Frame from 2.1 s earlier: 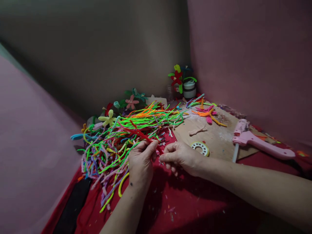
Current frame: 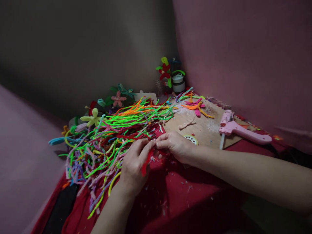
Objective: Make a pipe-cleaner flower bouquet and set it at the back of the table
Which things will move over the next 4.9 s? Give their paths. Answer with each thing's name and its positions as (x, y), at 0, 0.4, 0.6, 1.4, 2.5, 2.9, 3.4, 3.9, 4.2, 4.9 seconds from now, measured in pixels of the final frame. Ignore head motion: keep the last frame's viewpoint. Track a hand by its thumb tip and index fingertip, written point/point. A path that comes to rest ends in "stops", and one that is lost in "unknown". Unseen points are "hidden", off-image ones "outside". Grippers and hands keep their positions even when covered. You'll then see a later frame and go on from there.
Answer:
red pipe cleaner: (148, 156) (144, 147) (145, 154) (144, 147) (149, 149) (149, 150) (150, 151) (152, 141) stops
left hand: (149, 150)/(157, 143) (152, 151)/(149, 158) (150, 149)/(146, 157) (153, 150)/(151, 154) (152, 152)/(151, 159) (150, 148)/(149, 155) (152, 149)/(151, 154) (154, 154)/(155, 156) (155, 149)/(153, 148) (155, 150)/(153, 149)
right hand: (155, 147)/(155, 149) (155, 152)/(155, 157) (155, 152)/(153, 157) (154, 151)/(153, 157) (152, 150)/(147, 150) (152, 154)/(152, 158) (152, 156)/(155, 159) (155, 141)/(155, 144) (155, 140)/(156, 144) (155, 143)/(155, 147)

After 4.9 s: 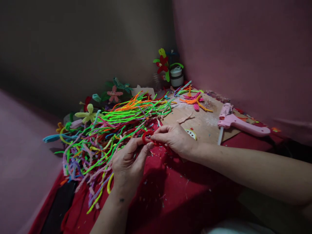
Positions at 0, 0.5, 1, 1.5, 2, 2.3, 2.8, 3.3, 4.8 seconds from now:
red pipe cleaner: (148, 137) (149, 138) (148, 135) (148, 135) (150, 137) (152, 139) (153, 140) (156, 139) (147, 135)
left hand: (152, 145)/(150, 144) (154, 147)/(154, 146) (153, 143)/(154, 151) (150, 139)/(150, 144) (156, 143)/(149, 139) (160, 146)/(153, 137) (157, 142)/(152, 137) (161, 147)/(158, 142) (151, 140)/(148, 140)
right hand: (152, 137)/(152, 142) (152, 139)/(153, 143) (153, 138)/(155, 142) (152, 139)/(155, 143) (150, 139)/(154, 142) (151, 136)/(154, 139) (151, 135)/(154, 137) (154, 134)/(158, 136) (150, 140)/(154, 140)

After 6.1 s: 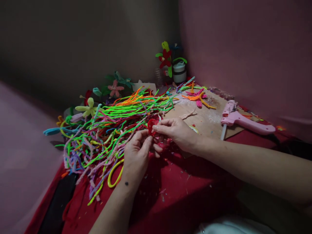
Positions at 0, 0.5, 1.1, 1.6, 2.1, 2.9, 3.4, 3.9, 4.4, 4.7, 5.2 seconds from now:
red pipe cleaner: (152, 127) (153, 130) (160, 132) (154, 127) (150, 138) (153, 143) (152, 143) (151, 143) (152, 132) (154, 130) (158, 124)
left hand: (156, 136)/(155, 133) (156, 137)/(157, 135) (163, 139)/(160, 142) (159, 140)/(158, 137) (150, 139)/(150, 133) (152, 139)/(152, 140) (149, 137)/(150, 140) (151, 139)/(152, 141) (148, 134)/(148, 134) (154, 141)/(154, 148) (152, 136)/(150, 135)
right hand: (153, 128)/(157, 137) (151, 130)/(152, 127) (153, 124)/(159, 130) (152, 133)/(156, 138) (150, 145)/(152, 152) (148, 150)/(158, 152) (150, 150)/(158, 155) (150, 150)/(159, 156) (149, 139)/(156, 144) (152, 135)/(160, 141) (153, 129)/(156, 131)

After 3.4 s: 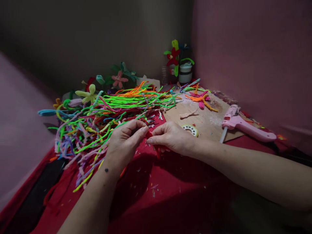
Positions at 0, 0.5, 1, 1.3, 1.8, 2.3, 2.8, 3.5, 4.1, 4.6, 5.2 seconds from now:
red pipe cleaner: (149, 135) (149, 135) (151, 124) (154, 123) (158, 117) (154, 123) (145, 129) (148, 129) stops
left hand: (148, 129)/(147, 132) (149, 130)/(150, 133) (147, 125)/(147, 126) (151, 134)/(150, 141) (150, 129)/(148, 127) (162, 135)/(160, 138) (151, 130)/(152, 130) (150, 132)/(151, 133) (148, 135)/(150, 128) (150, 133)/(152, 129) (148, 134)/(148, 131)
right hand: (147, 142)/(154, 149) (147, 142)/(155, 149) (148, 130)/(153, 137) (151, 127)/(158, 135) (153, 121)/(155, 124) (149, 127)/(154, 133) (146, 140)/(154, 143) (149, 139)/(154, 144) (146, 135)/(150, 140) (144, 133)/(152, 140) (145, 135)/(157, 141)

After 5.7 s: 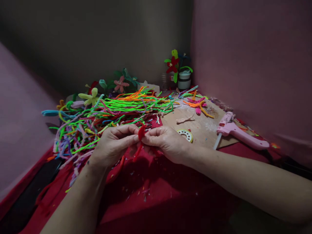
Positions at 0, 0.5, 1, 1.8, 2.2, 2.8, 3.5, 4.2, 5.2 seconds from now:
red pipe cleaner: (142, 134) (139, 131) (139, 129) (141, 130) (142, 132) (152, 122) (151, 125) (150, 127) (152, 129)
left hand: (141, 138)/(142, 136) (141, 137)/(142, 132) (145, 134)/(144, 132) (146, 133)/(145, 133) (143, 133)/(145, 132) (137, 126)/(137, 130) (149, 131)/(147, 130) (147, 133)/(147, 131) (147, 138)/(150, 140)
right hand: (138, 137)/(146, 147) (141, 136)/(145, 144) (145, 135)/(149, 145) (143, 139)/(146, 148) (146, 142)/(149, 149) (148, 127)/(150, 130) (149, 130)/(149, 130) (149, 132)/(149, 134) (151, 133)/(153, 138)

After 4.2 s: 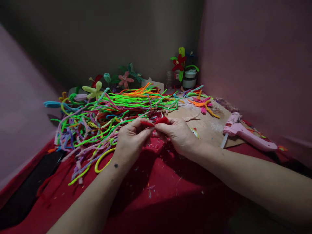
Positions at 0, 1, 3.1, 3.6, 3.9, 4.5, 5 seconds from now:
left hand: (154, 129)/(154, 127) (154, 134)/(156, 136) (163, 95)/(161, 88) (161, 109)/(158, 106) (160, 109)/(158, 104) (164, 107)/(154, 96) (163, 106)/(152, 98)

